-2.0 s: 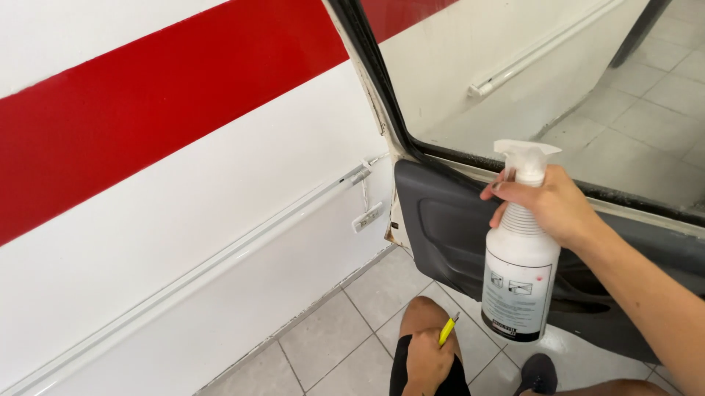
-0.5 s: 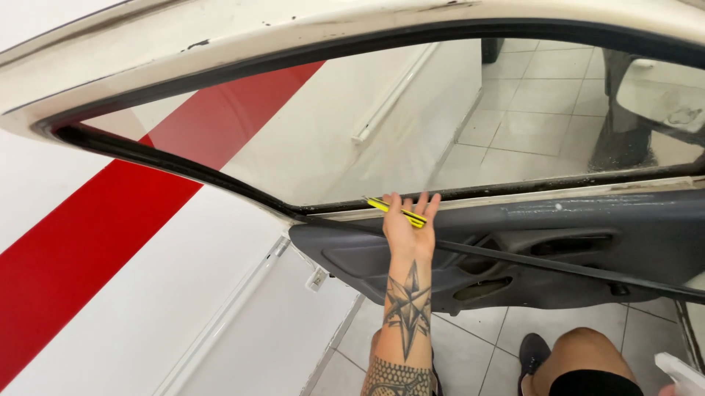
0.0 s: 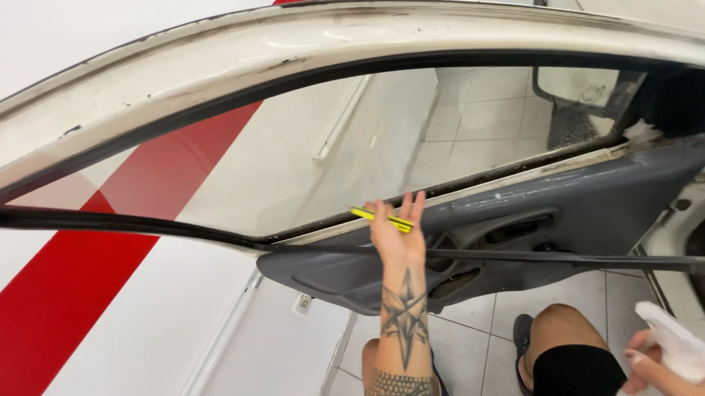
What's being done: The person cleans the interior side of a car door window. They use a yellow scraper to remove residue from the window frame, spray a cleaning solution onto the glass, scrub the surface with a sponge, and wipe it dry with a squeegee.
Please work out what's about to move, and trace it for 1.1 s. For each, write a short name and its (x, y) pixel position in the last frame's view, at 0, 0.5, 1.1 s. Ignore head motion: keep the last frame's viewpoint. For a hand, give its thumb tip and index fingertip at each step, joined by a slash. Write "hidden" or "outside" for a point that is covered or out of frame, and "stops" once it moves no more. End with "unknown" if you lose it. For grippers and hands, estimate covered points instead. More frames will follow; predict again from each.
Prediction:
white spray bottle: (676, 352) (664, 364) (655, 356)
yellow utility knife scraper: (382, 219) (390, 199) (522, 194)
left hand: (379, 201)/(371, 198) (404, 189)/(371, 182) (493, 193)/(522, 163)
right hand: (624, 349)/(625, 344) (625, 351)/(632, 387) (615, 354)/(614, 361)

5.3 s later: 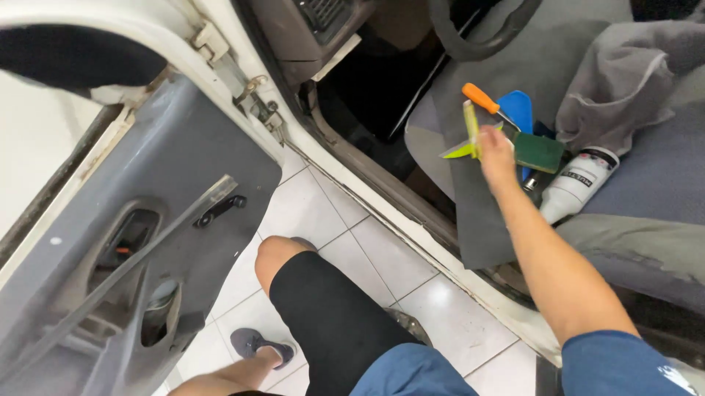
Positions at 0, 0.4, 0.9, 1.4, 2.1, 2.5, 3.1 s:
yellow utility knife scraper: (471, 126) (544, 84) hidden hidden hidden hidden hidden
yellow and green sponge: (539, 152) (528, 133) (384, 177) outside outside outside outside
right hand: (481, 141)/(479, 132) (536, 150)/(543, 130) unknown

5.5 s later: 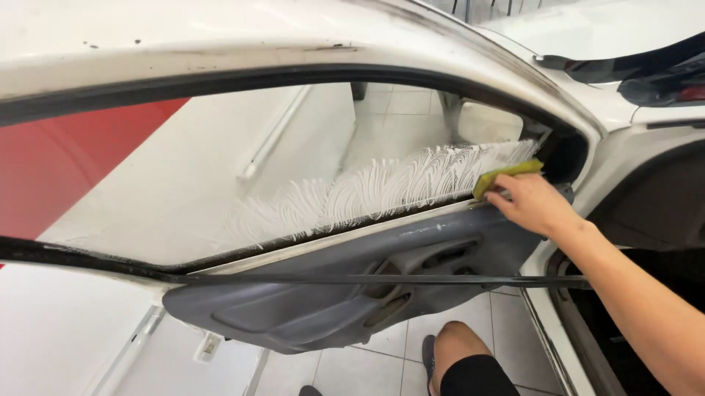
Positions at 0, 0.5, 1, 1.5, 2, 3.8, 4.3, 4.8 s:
yellow and green sponge: (507, 177) (479, 187) (490, 185) (207, 257) (132, 245) outside outside outside
right hand: (488, 190)/(498, 186) (468, 217)/(456, 198) (486, 220)/(465, 193) (236, 268)/(212, 263) (173, 259)/(130, 250) outside outside outside

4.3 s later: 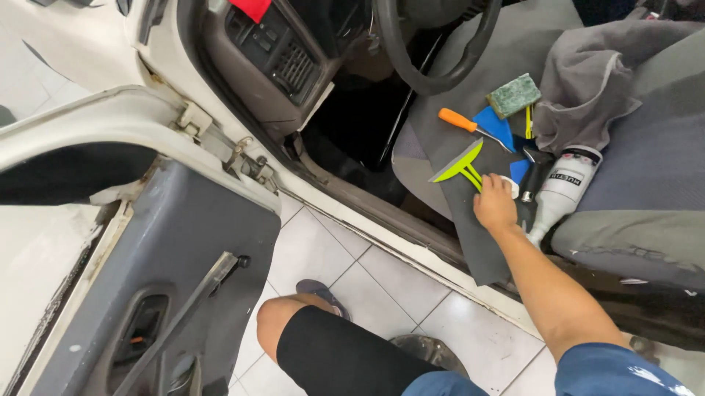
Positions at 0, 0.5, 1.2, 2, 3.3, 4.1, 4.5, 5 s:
lime green squeegee: (465, 168) (445, 205) outside outside outside outside outside outside
crumpled white paper towel: (510, 187) (398, 258) outside outside outside outside outside outside
right hand: (478, 196)/(485, 180) (421, 255)/(418, 243) outside outside outside outside outside outside

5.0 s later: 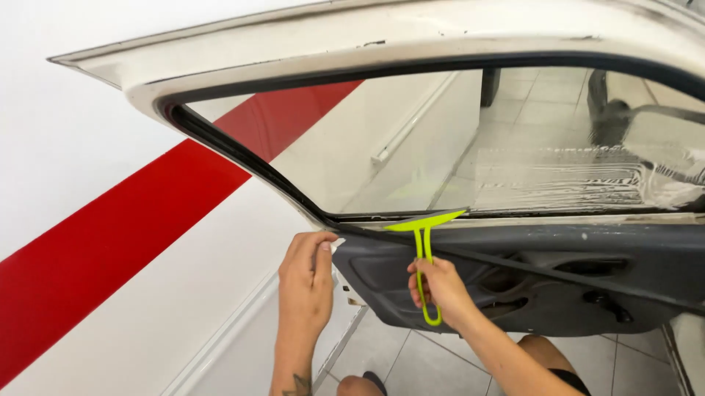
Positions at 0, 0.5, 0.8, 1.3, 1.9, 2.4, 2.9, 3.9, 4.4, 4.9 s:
lime green squeegee: (423, 233) (477, 188) (501, 223) (461, 243) (552, 175) (569, 217) (550, 239) (649, 216) (599, 231) (405, 295)
crumpled white paper towel: (335, 244) (370, 230) (392, 221) (430, 206) hidden hidden (495, 242) (493, 260) (493, 268) (426, 319)
long black window seal strip: (523, 267) (523, 267) (523, 267) (523, 267) (523, 267) (522, 317) (546, 274) (518, 319) (518, 279) (518, 279)
left hand: (322, 245)/(337, 242) (369, 218)/(366, 248) (368, 246)/(366, 275) (449, 194)/(449, 206) (526, 270)/(515, 247) (523, 312)/(509, 307) (493, 229)/(499, 238) (499, 296)/(495, 308) (489, 251)/(494, 244) (367, 280)/(380, 316)
right hand: (417, 264)/(408, 273) (493, 239)/(484, 268) (504, 244)/(491, 261) (485, 301)/(471, 305) (589, 222)/(590, 240) (574, 251)/(574, 278) (588, 268)/(609, 282) (651, 242)/(648, 276) (638, 278)/(659, 304) (449, 319)/(473, 323)

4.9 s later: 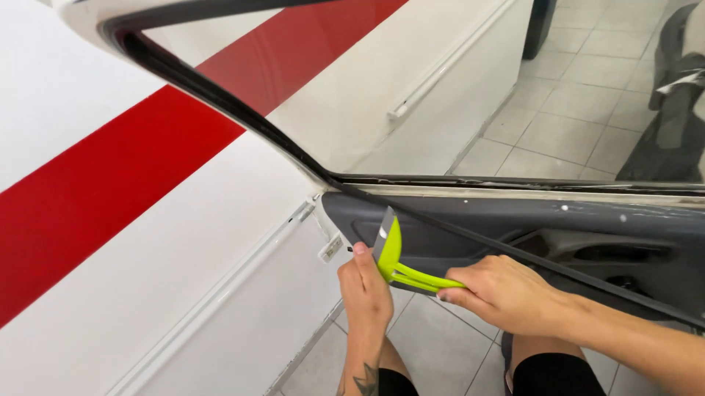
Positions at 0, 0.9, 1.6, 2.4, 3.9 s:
lime green squeegee: (397, 267) (388, 171) (547, 179) outside (379, 204)
crumpled white paper towel: (417, 293) (323, 345) (364, 332) (385, 288) hidden
left hand: (357, 249)/(368, 286) (304, 321)/(333, 352) (349, 305)/(371, 339) (376, 285)/(392, 286) (260, 302)/(277, 296)
right hand: (441, 296)/(467, 302) (418, 194)/(442, 201) (582, 219)/(609, 232) outside (378, 229)/(371, 253)

